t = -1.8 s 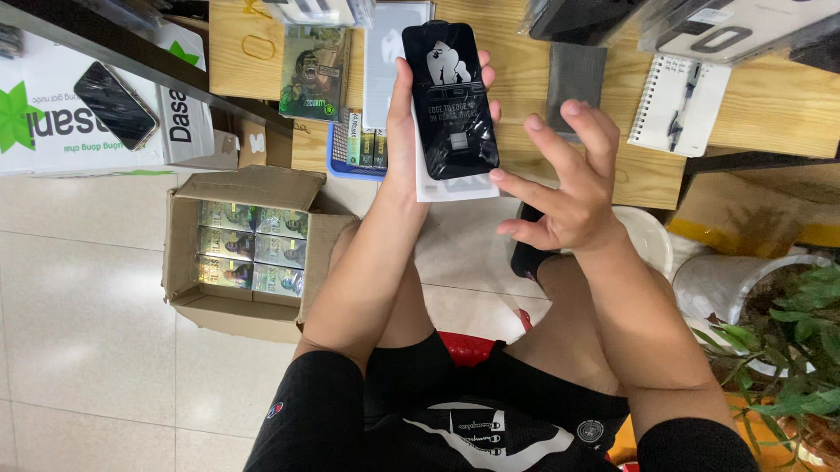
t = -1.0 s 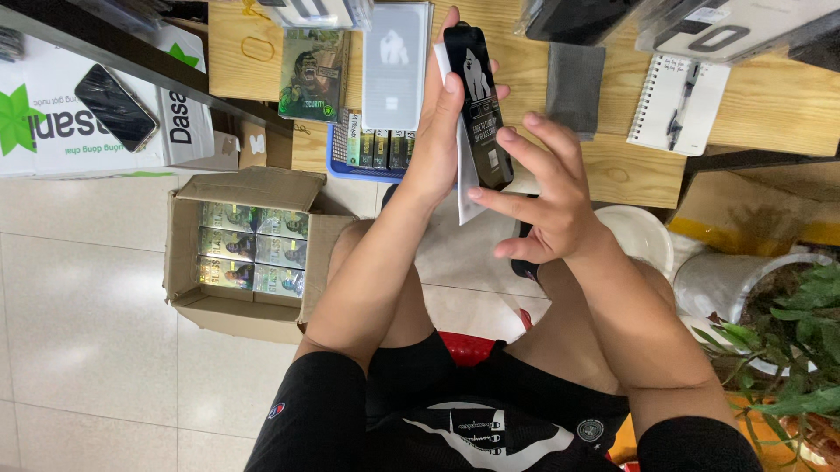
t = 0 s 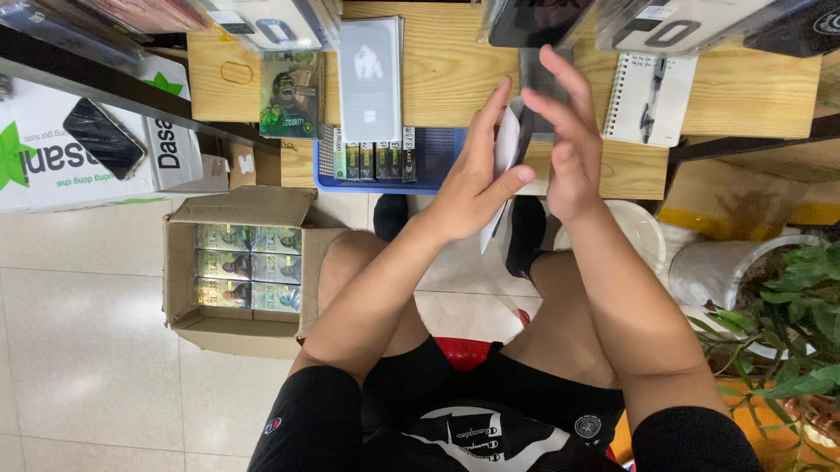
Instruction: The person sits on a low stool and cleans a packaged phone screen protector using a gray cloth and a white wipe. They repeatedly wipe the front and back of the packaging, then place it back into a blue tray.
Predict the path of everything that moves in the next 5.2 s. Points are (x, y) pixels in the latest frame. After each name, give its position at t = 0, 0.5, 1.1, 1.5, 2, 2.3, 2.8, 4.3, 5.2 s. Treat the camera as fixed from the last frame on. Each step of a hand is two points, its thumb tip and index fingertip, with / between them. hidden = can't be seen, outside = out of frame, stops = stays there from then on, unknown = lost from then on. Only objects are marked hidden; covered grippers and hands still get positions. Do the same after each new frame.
black screen protector with gorilla print: (521, 147) (537, 151) (537, 154) (539, 157) (528, 154) (529, 150) (528, 148) (515, 111) (525, 99)
white paper sleeve: (504, 157) (497, 145) (466, 139) (472, 142) (471, 143) (469, 148) (471, 148) (501, 109) (511, 106)
left hand: (531, 170)/(509, 91) (516, 158)/(504, 84) (459, 113)/(461, 53) (460, 113)/(477, 62) (463, 114)/(481, 70) (468, 115)/(486, 71) (468, 114)/(489, 74) (492, 129)/(510, 80) (509, 135)/(518, 92)
right hand: (566, 148)/(523, 94) (575, 130)/(523, 86) (610, 104)/(521, 87) (611, 107)/(511, 116) (596, 108)/(526, 131) (594, 100)/(534, 129) (594, 90)/(492, 104) (504, 124)/(536, 71) (510, 118)/(539, 67)

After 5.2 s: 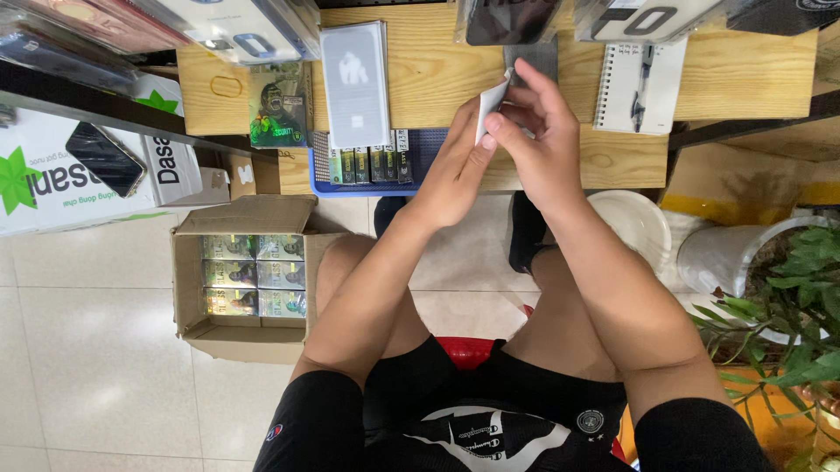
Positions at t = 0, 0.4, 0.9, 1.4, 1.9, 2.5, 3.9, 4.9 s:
black screen protector with gorilla print: (505, 97) (448, 136) (438, 146) (437, 135) (445, 135) (476, 163) (472, 147) (440, 141)
white paper sleeve: (491, 105) (448, 140) (438, 146) (434, 137) (442, 137) (466, 163) (450, 132) (440, 130)
gray cloth: (534, 68) (530, 86) (532, 90) (522, 118) (525, 112) (501, 128) (541, 76) (452, 167)
left hand: (490, 134)/(499, 90) (408, 110)/(478, 85) (388, 119)/(471, 100) (390, 105)/(467, 82) (406, 106)/(472, 88) (451, 135)/(488, 124) (448, 128)/(491, 107) (392, 106)/(477, 102)
right hand: (492, 117)/(519, 64) (544, 87)/(561, 75) (541, 91)/(556, 98) (530, 127)/(520, 93) (541, 93)/(540, 94) (475, 148)/(465, 143) (544, 107)/(557, 87) (431, 190)/(420, 190)

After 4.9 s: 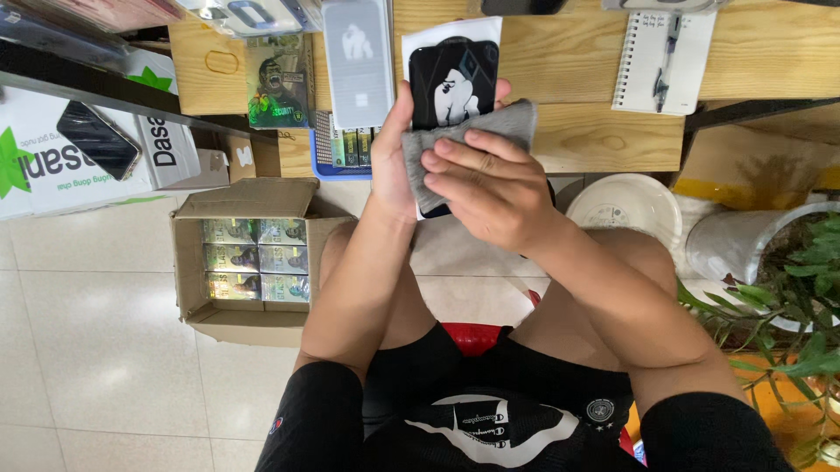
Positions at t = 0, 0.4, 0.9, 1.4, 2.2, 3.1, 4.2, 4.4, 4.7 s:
black screen protector with gorilla print: (453, 123) (419, 108) (451, 123) (487, 142) (459, 118) (454, 113) (494, 152) (495, 153) (488, 147)
white paper sleeve: (453, 111) (415, 108) (443, 108) (475, 118) (445, 103) (435, 103) (484, 128) (484, 131) (471, 129)
gray cloth: (466, 152) (443, 198) (535, 137) (551, 111) (511, 133) (507, 125) (515, 113) (523, 110) (494, 121)
left hand: (402, 84)/(493, 80) (362, 74)/(449, 45) (401, 89)/(483, 70) (461, 111)/(508, 100) (416, 83)/(480, 61) (409, 82)/(479, 60) (477, 112)/(518, 104) (481, 113)/(521, 111) (462, 108)/(492, 110)
right hand: (442, 177)/(431, 176) (430, 223)/(415, 225) (559, 111)/(567, 87) (535, 88)/(575, 73) (498, 110)/(534, 106) (493, 106)/(526, 101) (504, 100)/(536, 97) (516, 91)/(545, 91) (479, 116)/(509, 106)

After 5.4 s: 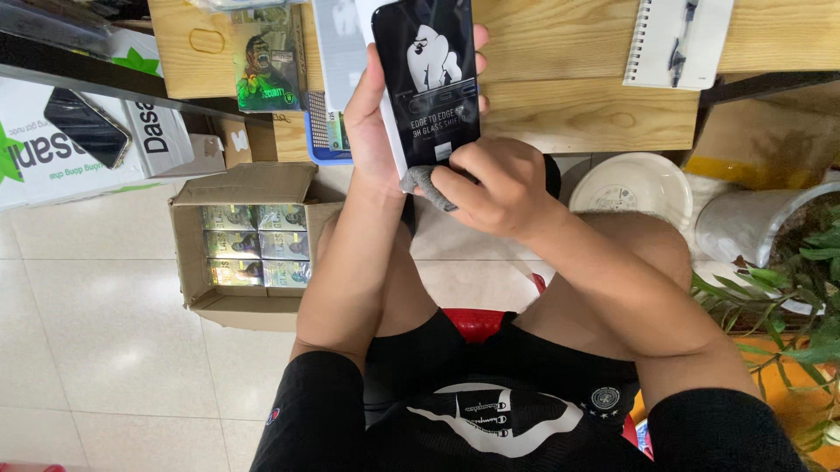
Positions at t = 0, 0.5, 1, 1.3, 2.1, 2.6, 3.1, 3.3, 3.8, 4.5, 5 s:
black screen protector with gorilla print: (429, 85) (421, 93) (458, 104) (491, 118) (457, 102) (402, 78) (388, 82) (401, 83) (417, 83) (394, 76) (379, 75)
white paper sleeve: (409, 87) (406, 94) (447, 94) (475, 103) (447, 94) (392, 80) (376, 85) (389, 87) (406, 85) (384, 79) (369, 78)
gray cloth: (430, 186) (543, 127) (564, 75) (593, 53) (473, 127) (435, 177) (452, 199) (519, 146) (482, 155) (470, 172) (471, 180)
left hand: (375, 49)/(460, 18) (356, 44)/(449, 16) (404, 58)/(491, 38) (456, 74)/(528, 61) (407, 60)/(493, 58) (332, 35)/(422, 10) (311, 36)/(402, 15) (328, 35)/(420, 14) (344, 33)/(441, 15) (316, 30)/(410, 12) (299, 34)/(380, 20)
right hand: (417, 178)/(441, 174) (539, 117)/(556, 104) (585, 48)/(590, 70) (591, 57)/(623, 24) (447, 152)/(427, 145) (418, 200)/(402, 201) (466, 197)/(465, 187) (528, 129)/(539, 133) (475, 126)/(505, 128) (460, 152)/(487, 151) (457, 161)/(483, 156)

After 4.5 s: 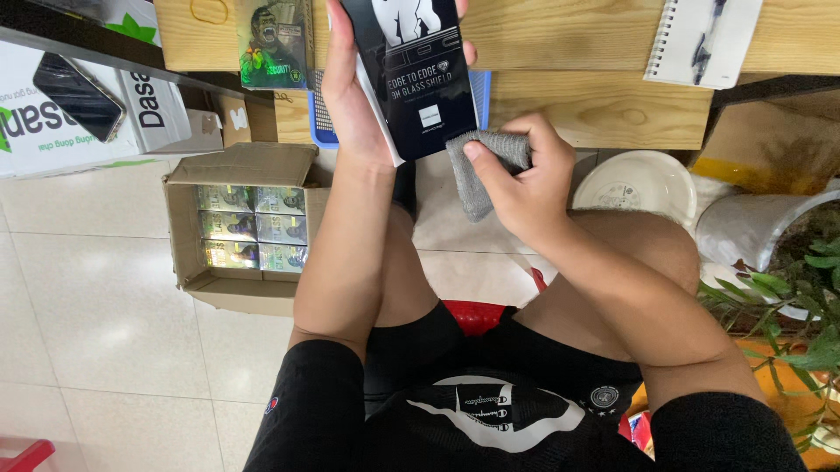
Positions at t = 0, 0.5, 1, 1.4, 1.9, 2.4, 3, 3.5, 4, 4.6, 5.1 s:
black screen protector with gorilla print: (412, 60) (396, 58) (453, 73) (513, 103) (523, 117) (518, 124) (484, 93) (437, 83) (447, 88) (493, 91) (508, 101)
white paper sleeve: (402, 63) (386, 61) (443, 74) (497, 84) (512, 89) (512, 97) (470, 84) (424, 85) (435, 88) (475, 81) (492, 84)
gray cloth: (483, 165) (484, 173) (485, 146) (553, 96) (556, 88) (542, 96) (468, 139) (440, 201) (562, 103) (574, 76) (556, 77)
left hand: (333, 5)/outside (313, 9)/outside (387, 16)/outside (477, 60)/(530, 56) (505, 77)/(546, 65) (508, 87)/(547, 81) (442, 48)/(527, 36) (368, 27)/(473, 5) (382, 30)/(484, 5) (455, 44)/(529, 28) (483, 62)/(526, 45)
right hand: (474, 143)/(502, 144) (471, 153)/(498, 149) (466, 134)/(500, 122) (551, 55)/(585, 63) (565, 49)/(590, 58) (544, 61)/(573, 67) (464, 127)/(493, 120) (431, 193)/(461, 189) (598, 70)/(604, 69) (584, 55)/(584, 42) (555, 66)/(559, 34)

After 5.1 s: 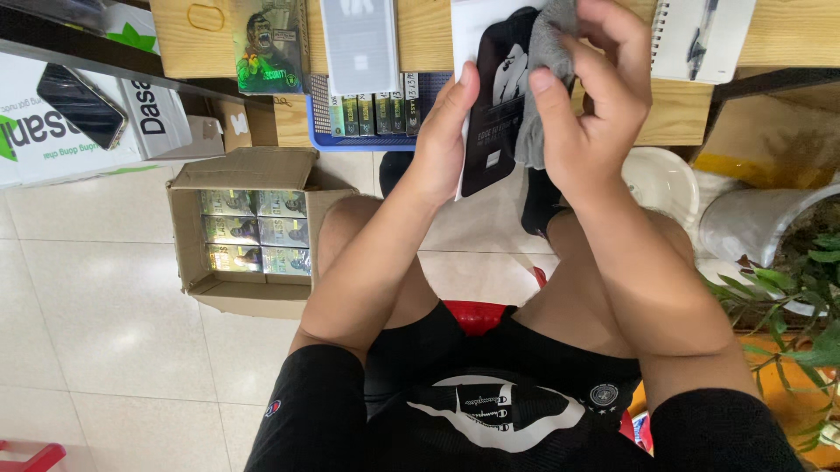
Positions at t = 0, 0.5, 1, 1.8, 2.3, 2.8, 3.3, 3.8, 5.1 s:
black screen protector with gorilla print: (500, 104) (493, 101) (406, 61) (504, 111) (497, 109) (443, 78) (416, 66) (491, 115) (412, 71)
white paper sleeve: (483, 87) (475, 86) (395, 65) (487, 89) (482, 93) (430, 80) (404, 69) (477, 105) (401, 75)
gray cloth: (546, 79) (534, 73) (473, 115) (548, 43) (508, 61) (431, 149) (478, 155) (504, 62) (561, 75)
left hand: (473, 66)/(517, 48) (453, 58)/(507, 36) (328, 19)/(415, 0) (481, 70)/(513, 38) (465, 58)/(516, 54) (386, 25)/(480, 10) (359, 10)/outside (467, 67)/(516, 64) (333, 14)/outside
right hand: (543, 69)/(548, 36) (519, 71)/(526, 23) (461, 139)/(466, 104) (530, 64)/(542, 8) (500, 90)/(495, 45) (440, 152)/(424, 148) (485, 157)/(476, 132) (491, 89)/(474, 67) (607, 36)/(556, 20)

